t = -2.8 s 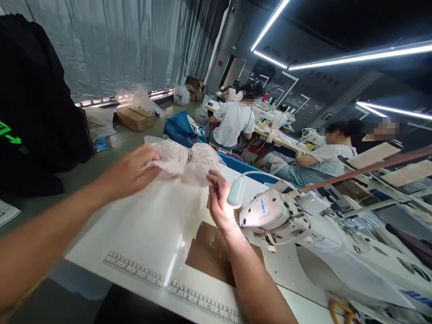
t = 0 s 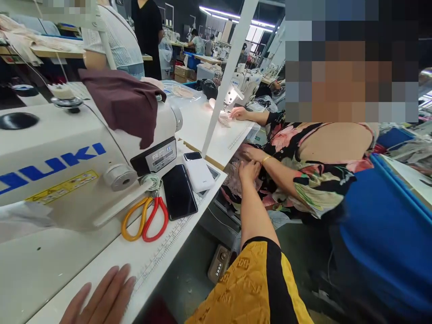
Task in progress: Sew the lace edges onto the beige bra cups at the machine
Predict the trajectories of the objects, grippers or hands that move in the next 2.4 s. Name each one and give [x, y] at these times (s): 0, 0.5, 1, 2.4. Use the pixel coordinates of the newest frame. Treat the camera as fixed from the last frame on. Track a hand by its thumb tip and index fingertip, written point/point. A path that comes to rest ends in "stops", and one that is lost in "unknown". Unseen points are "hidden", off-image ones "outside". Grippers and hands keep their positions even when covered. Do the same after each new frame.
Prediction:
bundle of beige lace bra cups: [234, 176] [234, 180] [238, 186] [242, 203]
right hand: [242, 163]/[251, 162] [238, 174]/[245, 176] [247, 183]/[251, 179] [267, 227]/[276, 201]

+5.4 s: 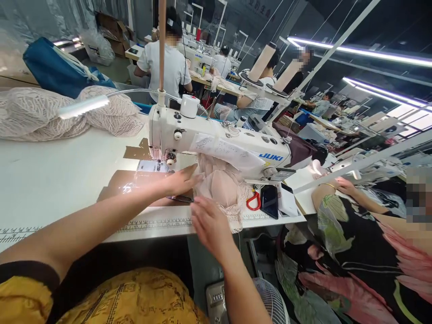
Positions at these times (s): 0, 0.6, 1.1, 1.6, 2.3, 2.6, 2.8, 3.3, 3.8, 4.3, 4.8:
dark metal thread snips: [181, 199] [177, 195] [185, 202] [186, 205] [241, 193] [211, 214] [213, 211] [217, 206] [158, 198] [61, 185] [91, 177]
beige lace bra cup: hidden hidden hidden hidden [226, 190] [202, 199] [189, 206] [5, 213] [71, 183] [36, 199] [39, 149]
left hand: [202, 174]/[200, 166] [97, 247]/[114, 219] [165, 202]/[171, 185] unknown
right hand: [197, 213]/[192, 198] [183, 202]/[178, 194] [186, 204]/[182, 197] [188, 206]/[178, 198] [231, 189]/[235, 192] [203, 208]/[204, 210] [212, 201]/[209, 195] [205, 203]/[202, 197] [159, 196]/[159, 192] [68, 185]/[61, 183] [95, 173]/[90, 173]

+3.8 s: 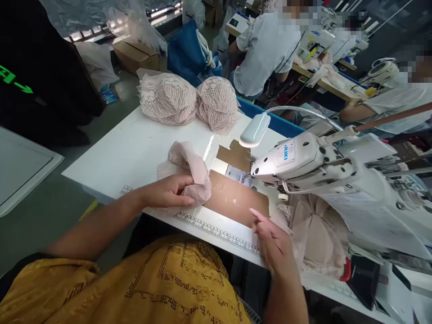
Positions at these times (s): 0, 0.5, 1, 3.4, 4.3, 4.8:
dark metal thread snips: [281, 244] [220, 205] [235, 200] [275, 223] stops
beige lace bra cup: [188, 175] [180, 195] [183, 144] [148, 147] stops
left hand: [196, 202]/[206, 191] [180, 202]/[197, 197] [177, 142]/[190, 128] [185, 218]/[202, 191] [218, 252]/[238, 223] [223, 216]/[218, 220]
right hand: [260, 225]/[250, 212] [224, 207]/[209, 195] [239, 199]/[225, 189] unknown

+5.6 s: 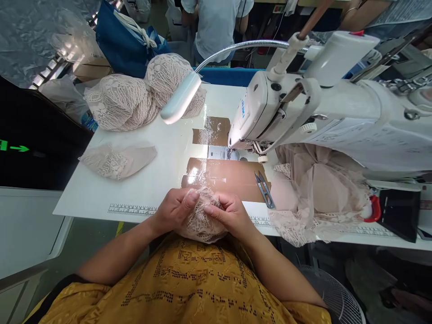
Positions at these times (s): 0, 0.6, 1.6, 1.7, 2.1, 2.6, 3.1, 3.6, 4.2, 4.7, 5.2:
beige lace bra cup: [202, 215] [194, 191] [190, 220] [189, 219] [191, 218] [195, 219] [179, 173] [201, 168] [206, 165] [206, 158] [208, 154]
left hand: [197, 190]/[186, 207] [200, 209]/[204, 192] [190, 223]/[195, 210] [191, 219]/[195, 207] [195, 204]/[196, 206] [205, 207]/[202, 207] [173, 156]/[170, 163] [231, 183]/[223, 182] [226, 167]/[230, 164] [225, 161]/[232, 157] [223, 160]/[228, 151]
right hand: [206, 207]/[208, 211] [218, 190]/[217, 194] [198, 207]/[200, 213] [197, 206]/[200, 212] [202, 203]/[204, 200] [205, 201]/[209, 205] [232, 184]/[229, 181] [236, 174]/[225, 173] [236, 171]/[226, 163] stops

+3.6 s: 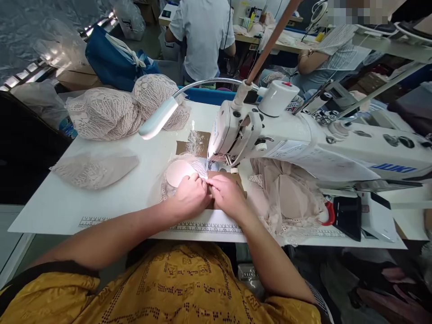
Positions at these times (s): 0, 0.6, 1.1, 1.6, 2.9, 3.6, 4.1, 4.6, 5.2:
beige lace bra cup: [95, 170] [95, 170] [95, 170] [95, 170] [186, 211] [190, 222] [195, 237] [193, 221] [188, 208]
beige lace bra cup: [182, 178] [187, 175] [188, 168] [189, 164] [134, 182] [106, 171] stops
left hand: [210, 193]/[203, 192] [206, 178]/[210, 175] [205, 172]/[212, 168] [204, 172]/[209, 162] [152, 191]/[158, 178] [162, 235]/[180, 217] [149, 246]/[182, 195] [162, 220]/[171, 211] [173, 217]/[184, 199]
right hand: [214, 185]/[205, 183] [215, 181]/[207, 173] [217, 180]/[208, 172] [218, 183]/[208, 173] [170, 218]/[171, 192] [181, 234]/[180, 234] [180, 219]/[180, 218] [195, 199]/[197, 197] [190, 206]/[191, 210]

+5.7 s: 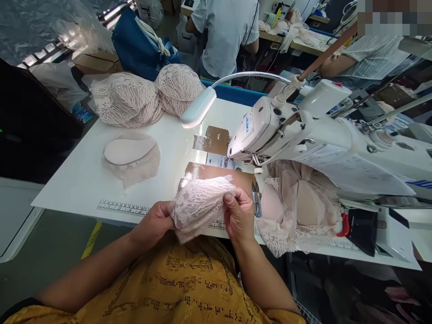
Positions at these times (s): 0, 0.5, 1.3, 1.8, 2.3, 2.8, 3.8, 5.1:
beige lace bra cup: [201, 206] [200, 206] [195, 217] [196, 215] [198, 213] [186, 185] [204, 168] [201, 158]
left hand: [188, 224]/[193, 221] [178, 225]/[176, 234] [195, 220]/[197, 215] [206, 200]/[207, 205] [207, 200]/[206, 205] [176, 158]/[174, 165] [225, 176]/[225, 177] [214, 169]/[217, 161]
right hand: [225, 193]/[226, 198] [225, 195]/[223, 196] [207, 202]/[209, 211] [210, 197]/[213, 205] [212, 197]/[213, 199] [228, 189]/[225, 185] [233, 183]/[222, 175] [234, 178]/[223, 170]

